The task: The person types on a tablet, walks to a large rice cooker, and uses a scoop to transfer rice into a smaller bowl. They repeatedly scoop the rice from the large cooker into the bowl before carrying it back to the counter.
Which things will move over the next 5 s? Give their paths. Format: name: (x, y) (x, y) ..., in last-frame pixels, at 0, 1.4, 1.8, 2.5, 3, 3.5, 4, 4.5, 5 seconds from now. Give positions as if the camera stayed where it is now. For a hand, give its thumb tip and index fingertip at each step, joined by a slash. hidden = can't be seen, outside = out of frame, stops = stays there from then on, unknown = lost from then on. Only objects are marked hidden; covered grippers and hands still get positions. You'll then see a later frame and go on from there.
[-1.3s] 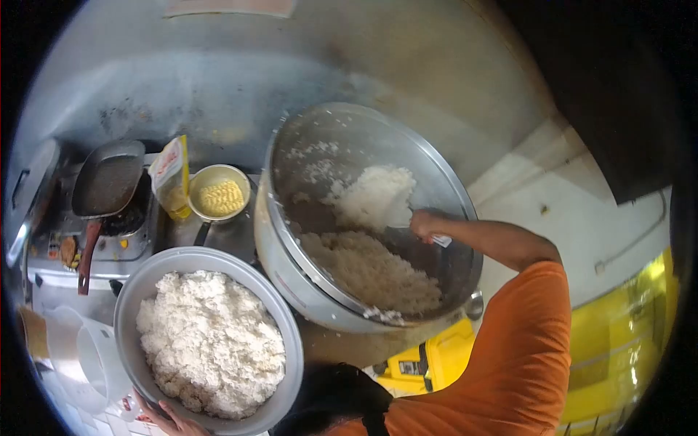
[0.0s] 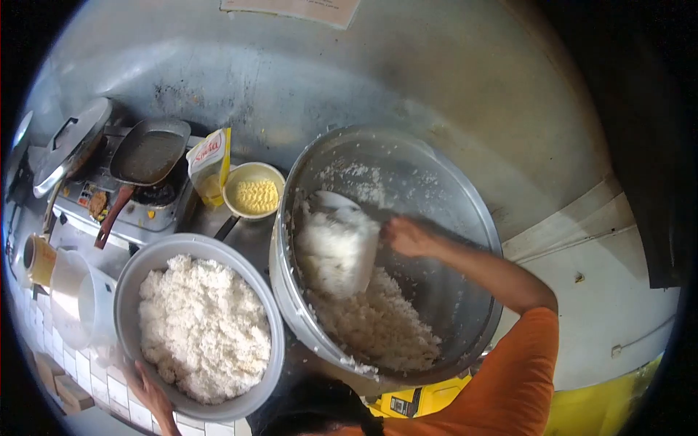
white plastic rice scoop: (354, 213) (373, 222) (328, 261) (203, 364) (200, 369) (130, 357) (165, 330) (180, 362) (194, 346)
large clump of cooked rice: (338, 251) (368, 179) (353, 222) (191, 353) (191, 353) (191, 353) (191, 353) hidden hidden
left hand: (134, 362)/(119, 349) (135, 362)/(120, 348) (132, 364)/(122, 346) (167, 408)/(170, 403) (132, 360)/(128, 345) (124, 360)/(124, 342) stops
right hand: (386, 234)/(389, 238) (387, 232)/(388, 243) (400, 265)/(406, 265) (240, 377)/(226, 357) (176, 343)/(198, 357) (126, 356)/(137, 360) (142, 302)/(153, 317) (159, 361)/(166, 363) (184, 344)/(196, 357)

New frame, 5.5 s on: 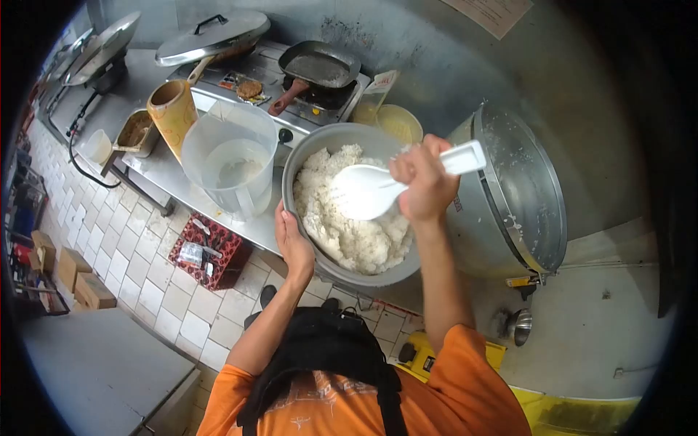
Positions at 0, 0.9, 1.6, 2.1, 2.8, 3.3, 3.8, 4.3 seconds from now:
white plastic rice scoop: (393, 183) (403, 166) (350, 216) (420, 205) (455, 233) (501, 171) (471, 189) (483, 180)
left hand: (284, 210)/(289, 198) (288, 211)/(291, 197) (285, 214)/(288, 201) (288, 212)/(287, 197) (293, 206)/(282, 187) (292, 205)/(273, 191) (316, 204)/(281, 187) (320, 198)/(290, 184)
right hand: (370, 168)/(380, 186) (386, 146)/(397, 152) (327, 214)/(335, 226) (441, 195)/(434, 208) (462, 279)/(453, 261) (506, 185)/(506, 187) (482, 187)/(482, 195) (487, 186)/(496, 198)

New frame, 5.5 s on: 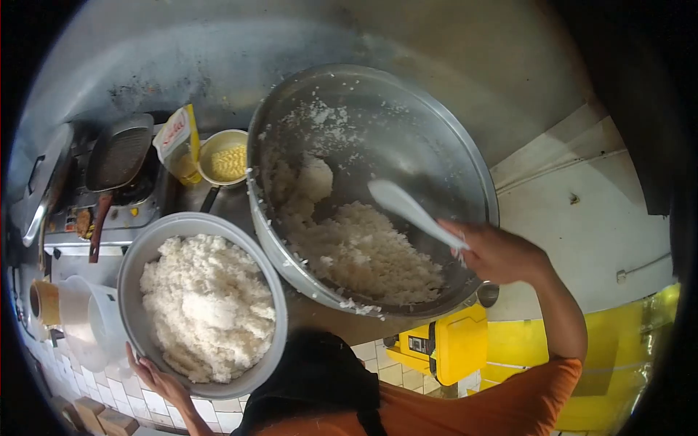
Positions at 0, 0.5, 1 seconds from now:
white plastic rice scoop: (417, 215) (416, 262) (403, 235)
right hand: (472, 252)/(445, 221) (460, 275)/(436, 260) (428, 249)/(409, 232)

